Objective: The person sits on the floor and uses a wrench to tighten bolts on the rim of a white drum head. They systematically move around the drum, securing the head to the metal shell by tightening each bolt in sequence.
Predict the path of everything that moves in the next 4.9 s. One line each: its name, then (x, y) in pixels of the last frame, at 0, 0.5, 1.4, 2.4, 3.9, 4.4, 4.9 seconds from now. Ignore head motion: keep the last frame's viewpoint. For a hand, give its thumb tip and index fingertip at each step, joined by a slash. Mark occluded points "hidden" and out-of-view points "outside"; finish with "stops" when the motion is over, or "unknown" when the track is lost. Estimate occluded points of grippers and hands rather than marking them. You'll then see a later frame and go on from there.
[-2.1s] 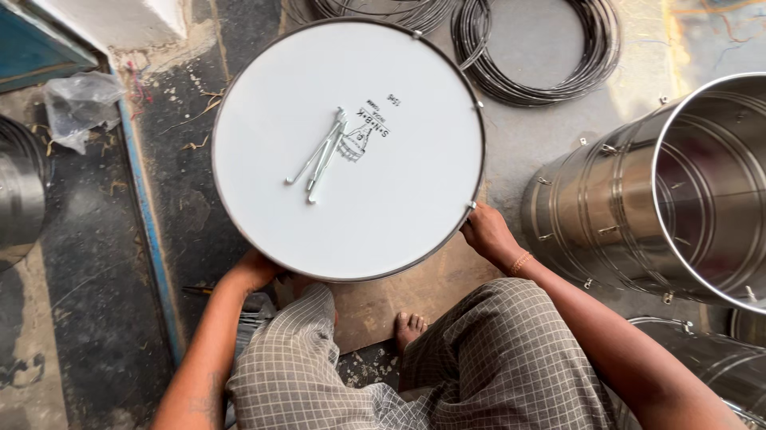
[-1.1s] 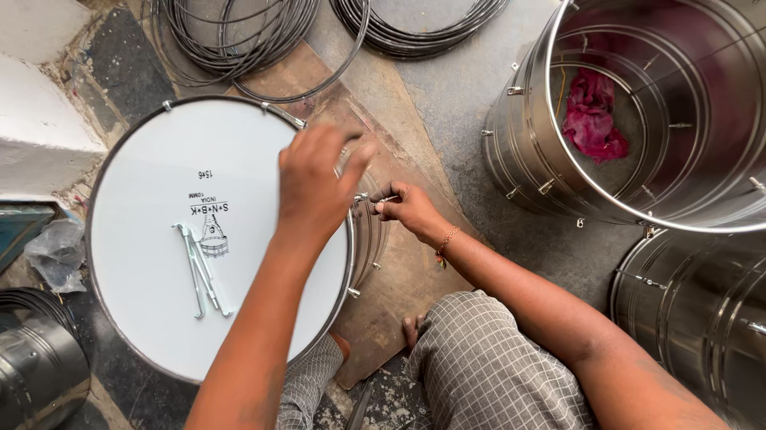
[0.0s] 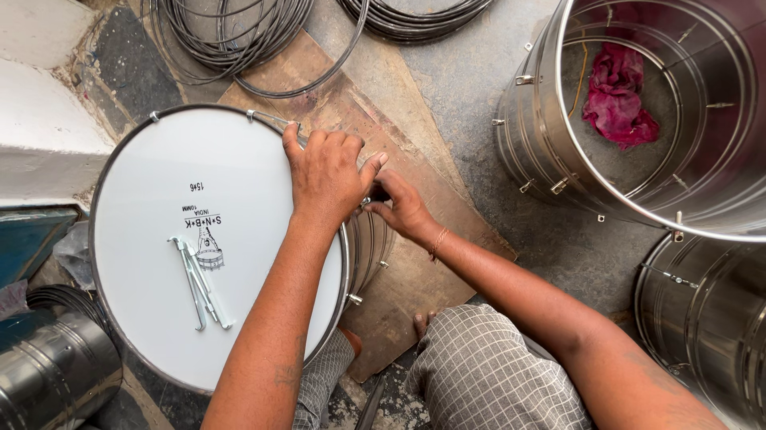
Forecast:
steel drum with white head: (227, 247) (226, 252) (227, 252) (223, 271) (222, 261) stops
small dark wrench: (378, 193) (400, 156) (401, 147) (365, 198) (336, 162) (236, 293) hidden
left hand: (383, 158)/(356, 151) (382, 159)/(353, 152) (376, 159)/(348, 149) (349, 154)/(315, 121) (229, 371)/(226, 374) (182, 344)/(172, 333) (178, 335)/(185, 329)
right hand: (367, 207)/(370, 181) (393, 168)/(391, 139) (392, 160)/(392, 134) (364, 204)/(357, 194) (329, 174)/(332, 161) (239, 305)/(245, 292) (217, 344)/(187, 314)

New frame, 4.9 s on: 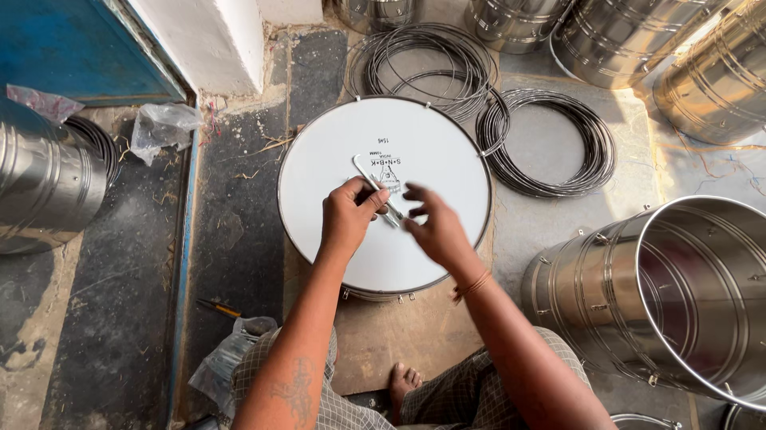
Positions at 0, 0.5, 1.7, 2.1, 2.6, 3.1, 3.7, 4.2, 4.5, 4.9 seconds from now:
silver hook bolt: (376, 186) (362, 174) (380, 178) (460, 175) (520, 218) (480, 222) (471, 219) (467, 220) (470, 224) (466, 226)
small dark wrench: hidden hidden hidden hidden (550, 210) (502, 221) hidden hidden hidden hidden
left hand: (388, 192)/(384, 194) (372, 175)/(372, 179) (400, 175)/(392, 175) (478, 180)/(460, 186) (452, 172)/(445, 167) (451, 175)/(445, 170) (454, 181)/(448, 175) (469, 195)/(466, 187) (492, 227)/(493, 211) (486, 231)/(487, 215)
right hand: (403, 218)/(408, 185) (413, 219)/(401, 189) (419, 200)/(417, 188) (473, 173)/(485, 167) (534, 212)/(540, 211) (493, 225)/(498, 221) (483, 225)/(494, 220) (482, 225)/(493, 221) (483, 229)/(492, 222) (479, 231)/(490, 224)

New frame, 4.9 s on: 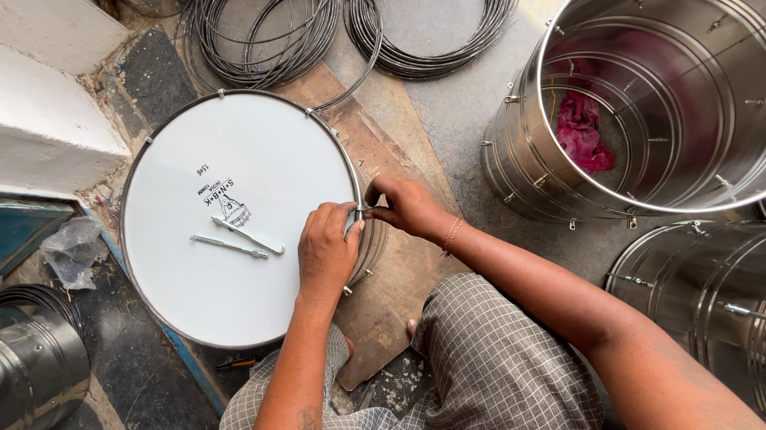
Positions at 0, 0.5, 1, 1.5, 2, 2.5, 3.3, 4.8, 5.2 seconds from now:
steel drum with white head: (244, 220) (253, 214) (259, 210) (257, 211) (257, 208) (260, 211) (245, 233) (249, 249) (249, 249)
silver hook bolt: (363, 210) (380, 210) (382, 210) (382, 209) (382, 207) (326, 131) stops
silver hook bolt: (248, 235) (248, 235) (248, 235) (248, 235) (248, 235) (248, 235) (248, 235) (248, 235) (231, 280)
small dark wrench: hidden (405, 211) (396, 206) (394, 208) (389, 209) (427, 155) hidden hidden hidden
left hand: (362, 226)/(353, 208) (397, 171)/(366, 131) (396, 170)/(365, 125) (393, 173)/(364, 129) (393, 173)/(362, 128) (391, 173)/(361, 130) (387, 171)/(348, 136) (180, 353)/(180, 357) (200, 310)/(215, 312)
right hand: (370, 215)/(376, 200) (397, 219)/(400, 215) (385, 219)/(387, 201) (383, 216)/(382, 195) (383, 219)/(381, 195) (412, 172)/(410, 156) (377, 222)/(372, 210) (286, 155)/(276, 154) (211, 228)/(199, 221)

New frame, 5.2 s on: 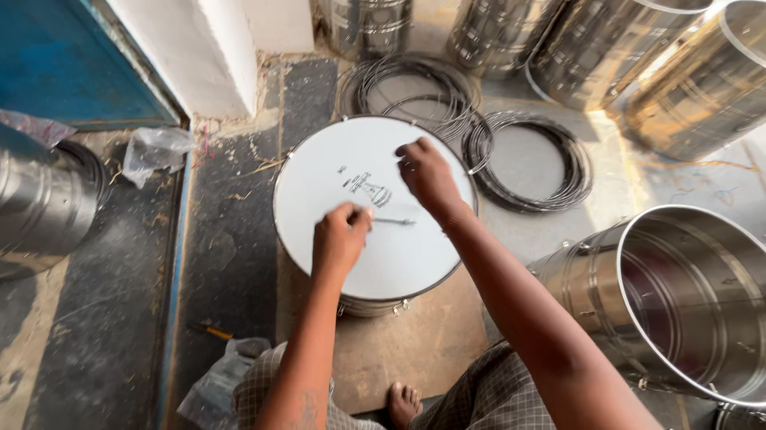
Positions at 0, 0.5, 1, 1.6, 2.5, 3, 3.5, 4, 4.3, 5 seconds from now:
steel drum with white head: (375, 210) (375, 210) (375, 210) (375, 210) (375, 210) (375, 210) (375, 210) (375, 210) (375, 210) (383, 192)
silver hook bolt: (363, 213) (398, 212) (376, 196) (388, 201) (397, 205) (469, 189) (506, 242) (491, 240) (488, 238) (473, 249)
small dark wrench: hidden hidden hidden hidden hidden hidden (529, 242) (514, 249) (506, 253) (489, 261)
left hand: (372, 210)/(367, 221) (416, 206)/(411, 210) (393, 189)/(388, 194) (407, 194)/(402, 200) (416, 197)/(409, 201) (472, 211)/(457, 206) (453, 197)/(443, 187) (454, 198)/(446, 190) (469, 206)/(463, 199) (534, 210)/(520, 169)
right hand: (402, 167)/(401, 158) (422, 229)/(430, 207) (422, 236)/(422, 203) (419, 231)/(411, 218) (410, 241)/(430, 230) (475, 196)/(477, 188) (516, 241)/(518, 234) (493, 246)/(498, 240) (489, 246)/(494, 240) (478, 265)/(480, 263)

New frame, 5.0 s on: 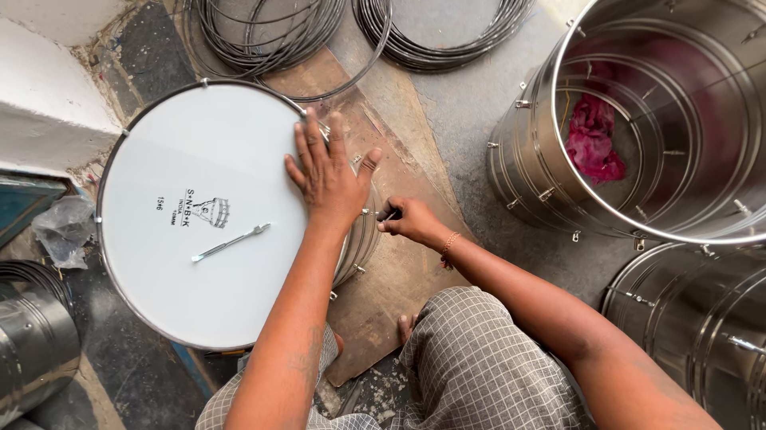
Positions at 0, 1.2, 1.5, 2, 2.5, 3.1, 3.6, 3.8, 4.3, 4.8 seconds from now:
steel drum with white head: (233, 215) (238, 207) (239, 209) (244, 210) (245, 209) (224, 222) (182, 259) stops
silver hook bolt: (366, 211) (364, 214) (364, 214) (363, 212) (366, 212) (339, 225) (307, 240) (291, 248) stops
silver hook bolt: (232, 242) (232, 242) (232, 242) (232, 242) (232, 242) (232, 242) (232, 242) (216, 256) (181, 267) (167, 262)
small dark wrench: (391, 214) (382, 211) (379, 213) (376, 212) (373, 212) hidden hidden hidden hidden hidden
left hand: (381, 152)/(336, 111) (380, 157)/(340, 114) (381, 158)/(337, 115) (379, 159)/(334, 115) (381, 157)/(336, 113) (375, 153)/(326, 115) (182, 271)/(166, 265) (206, 282)/(206, 283) (183, 272)/(185, 275) (174, 259)/(179, 265)
right hand: (379, 227)/(383, 221) (369, 224)/(367, 192) (370, 225)/(366, 194) (386, 190)/(388, 170) (366, 220)/(375, 207) (371, 213)/(363, 208) (271, 242)/(267, 229) (238, 250)/(241, 240) (206, 301)/(214, 276) (223, 288)/(197, 271)

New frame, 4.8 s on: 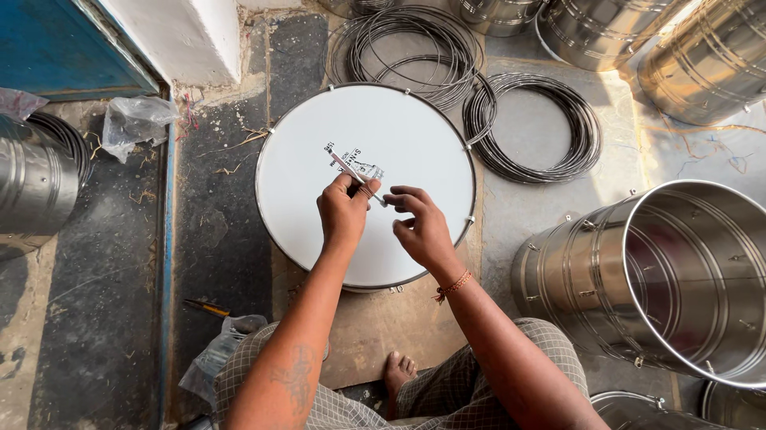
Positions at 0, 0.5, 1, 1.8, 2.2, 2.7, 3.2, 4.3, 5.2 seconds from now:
steel drum with white head: (366, 186) (366, 186) (366, 186) (366, 186) (366, 186) (366, 186) (366, 186) (370, 157) (374, 152)
silver hook bolt: (358, 179) (365, 181) (393, 181) (364, 163) (393, 183) (440, 181) (485, 175) hidden (468, 199)
left hand: (377, 179)/(369, 186) (386, 183)/(376, 189) (405, 190)/(383, 197) (387, 179)/(375, 189) (390, 200)/(382, 201) (435, 271)/(423, 260) (368, 273)/(361, 262) (296, 238)/(304, 242) (437, 222)/(430, 226)
right hand: (399, 220)/(390, 196) (386, 213)/(387, 203) (398, 223)/(404, 201) (394, 218)/(411, 209) (395, 185)/(394, 183) (449, 168)/(449, 176) (488, 163)/(486, 171) (468, 171)/(462, 169) (468, 192)/(480, 194)

